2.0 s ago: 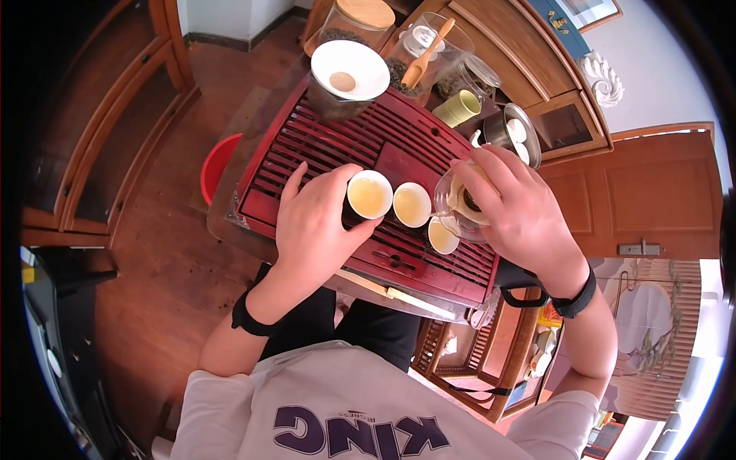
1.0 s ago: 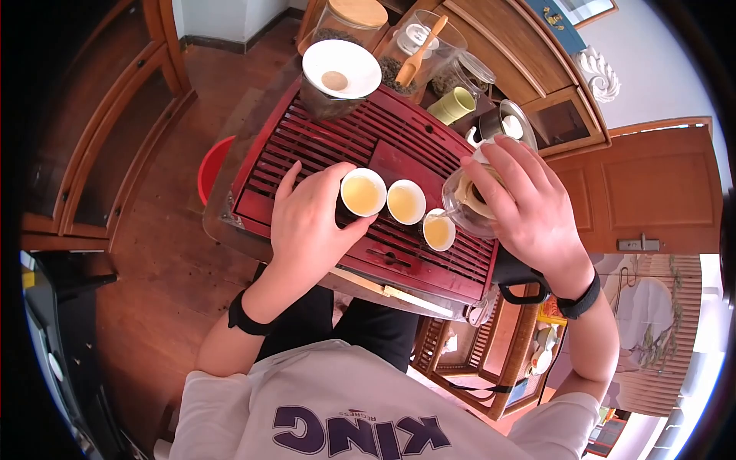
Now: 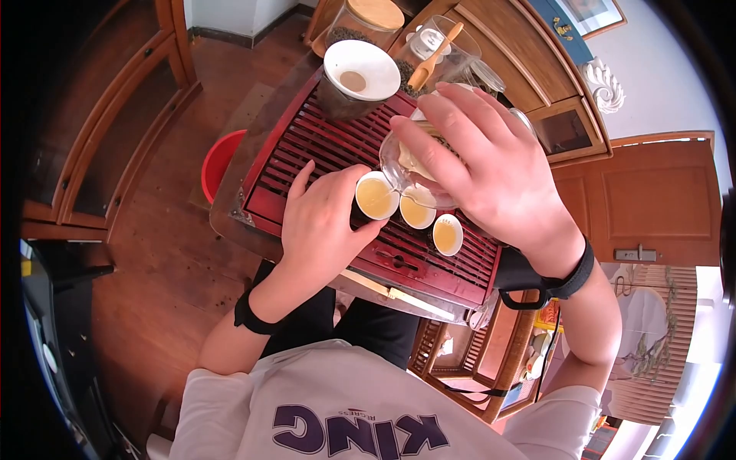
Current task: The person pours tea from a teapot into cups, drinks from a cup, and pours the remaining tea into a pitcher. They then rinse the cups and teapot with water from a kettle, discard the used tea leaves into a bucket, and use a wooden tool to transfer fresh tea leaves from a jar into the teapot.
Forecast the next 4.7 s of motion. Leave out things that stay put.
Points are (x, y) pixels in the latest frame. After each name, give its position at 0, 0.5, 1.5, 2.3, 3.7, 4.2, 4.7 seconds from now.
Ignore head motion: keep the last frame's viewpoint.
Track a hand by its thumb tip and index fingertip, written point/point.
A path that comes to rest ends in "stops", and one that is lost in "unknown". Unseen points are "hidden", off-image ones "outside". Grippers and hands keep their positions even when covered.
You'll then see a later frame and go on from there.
glass pitcher with tea strainer: (419, 159) (458, 181) (495, 181) (515, 215) (456, 130) stops
small teacup with white interior: (376, 198) (376, 198) (374, 198) (375, 198) (373, 197) (368, 195) (361, 191)
right hand: (431, 170)/(406, 121) (473, 179)/(448, 142) (513, 175)/(493, 135) (527, 210)/(520, 183) (469, 189)/(518, 125) (420, 257)/(487, 219) (429, 252)/(461, 226)

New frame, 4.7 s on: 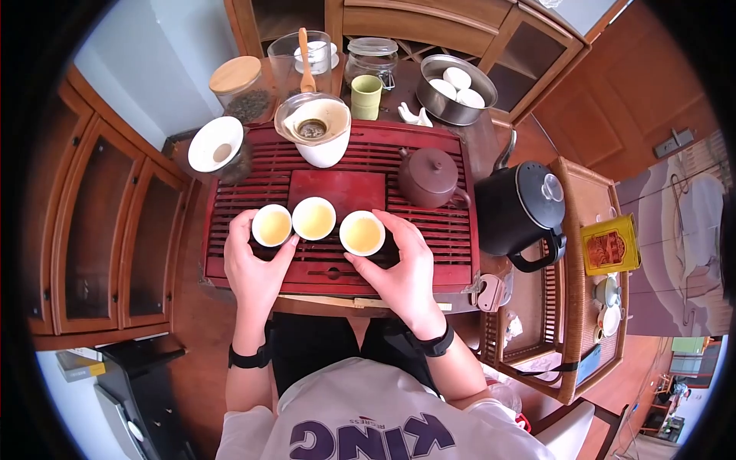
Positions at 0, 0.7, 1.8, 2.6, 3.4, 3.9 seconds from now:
small teacup with white interior: (362, 235) (387, 239) (399, 238) (393, 241) stops
left hand: (291, 236)/(259, 214) (284, 234)/(252, 215) (283, 235)/(249, 204) stops
right hand: (353, 254)/(374, 213) (370, 250)/(398, 219) (377, 254)/(409, 217) (375, 256)/(404, 219) stops

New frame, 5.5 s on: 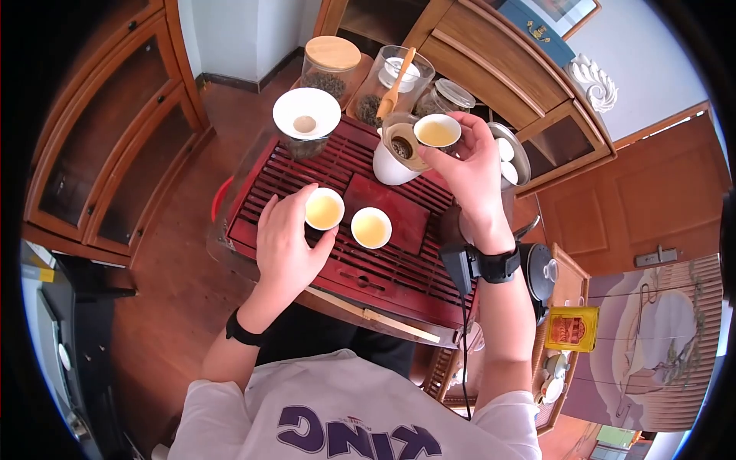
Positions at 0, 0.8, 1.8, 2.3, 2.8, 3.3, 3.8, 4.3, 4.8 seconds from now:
small teacup with white interior: (370, 229) (370, 229) (370, 229) (370, 229) (372, 227) (454, 165) (442, 134) (430, 130) (428, 124)
small teacup with white interior: (438, 133) (434, 124) (416, 266) stops
right hand: (418, 147)/(444, 117) (436, 142)/(435, 105) (397, 276)/(439, 246) (365, 261)/(417, 203) (361, 242)/(381, 212) (424, 176)/(456, 156) (419, 146)/(443, 119) (416, 148)/(431, 108) (435, 137)/(418, 98)

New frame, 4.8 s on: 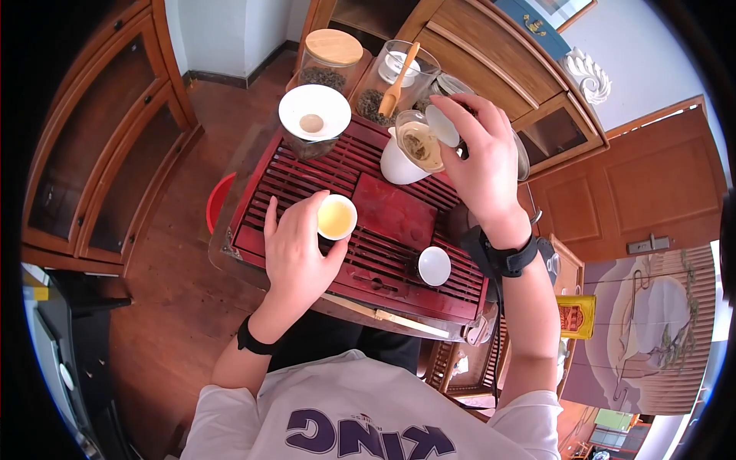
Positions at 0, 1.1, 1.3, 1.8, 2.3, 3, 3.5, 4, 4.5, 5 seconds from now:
small teacup with white interior: (335, 219) (325, 213) (348, 204) (429, 121) (436, 120) (451, 126) (452, 124) (316, 203) (340, 220) (344, 222)
small teacup with white interior: (445, 127) (376, 265) (367, 263) (367, 264) (366, 265) (365, 266) (366, 265) (375, 258) (385, 240) (381, 259)
left hand: (340, 232)/(326, 193) (344, 226)/(322, 192) (367, 222)/(347, 178) (434, 148)/(436, 101) (422, 137)/(446, 96) (422, 124)/(470, 109) (427, 125)/(468, 105) (329, 222)/(319, 179) (341, 238)/(341, 192) (348, 242)/(339, 195)
right hand: (450, 139)/(436, 100) (348, 274)/(395, 238) (346, 272)/(389, 237) (350, 274)/(391, 239) (350, 279)/(388, 241) (351, 280)/(385, 243) (351, 280)/(385, 242) (355, 270)/(403, 235) (368, 250)/(411, 222) (365, 269)/(410, 229)

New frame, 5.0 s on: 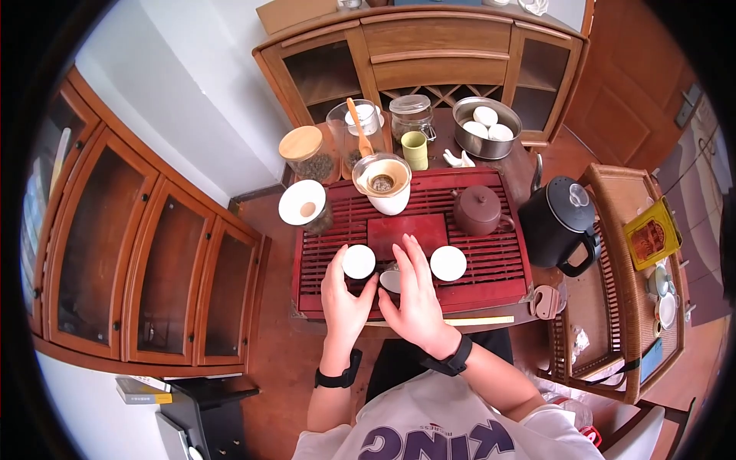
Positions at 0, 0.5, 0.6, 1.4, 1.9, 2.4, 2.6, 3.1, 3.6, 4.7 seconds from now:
glass pitcher with tea strainer: (383, 183) (383, 183) (383, 183) (383, 183) (383, 183) (383, 183) (383, 183) (379, 182) (379, 181) (347, 169)
small teacup with white interior: (391, 278) (387, 272) (388, 273) (386, 264) (391, 261) stops
left hand: (373, 276)/(346, 246) (366, 273)/(337, 252) (365, 273)/(336, 253) (368, 275)/(339, 253) (369, 279)/(338, 250) (334, 277)/(301, 259) (316, 266)/(267, 243) (326, 222)/(276, 184) (327, 224)/(300, 194) (334, 234)/(305, 195)
right hand: (386, 291)/(397, 246) (391, 287)/(384, 252) (392, 288)/(387, 251) (385, 284)/(395, 241) (392, 305)/(399, 273) (387, 212)/(379, 129) (381, 222)/(369, 141) (375, 205)/(370, 152) (378, 204)/(369, 154) (352, 191)/(318, 149)

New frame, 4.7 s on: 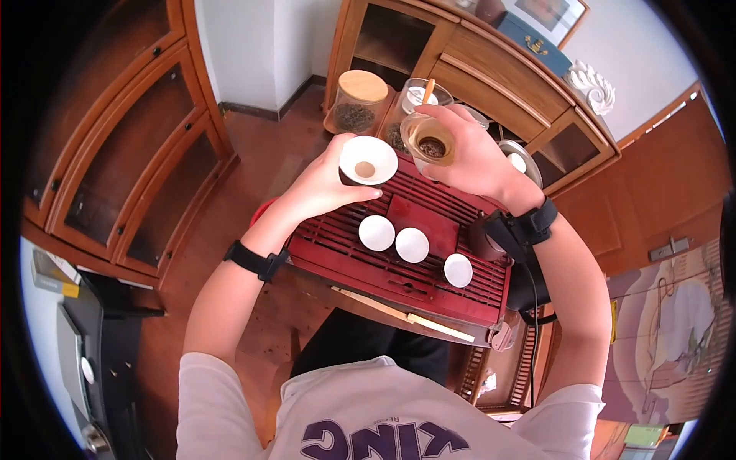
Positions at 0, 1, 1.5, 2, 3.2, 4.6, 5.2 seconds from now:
glass pitcher with tea strainer: (430, 144) (397, 141) (394, 129) (395, 120) (419, 161) stops
glass cup with white funnel strainer: (367, 166) (366, 164) (368, 163) (368, 163) (371, 164) (371, 164) (421, 176)
left hand: (373, 193)/(359, 138) (373, 190)/(360, 140) (373, 190)/(362, 141) (373, 190)/(362, 141) (379, 198)/(366, 127) (373, 185)/(374, 143) (417, 203)/(426, 146)
right hand: (427, 166)/(419, 109) (409, 163)/(374, 118) (413, 147)/(372, 106) (421, 129)/(373, 99) (406, 173)/(423, 130) (463, 305)/(491, 281) (449, 297)/(484, 268)

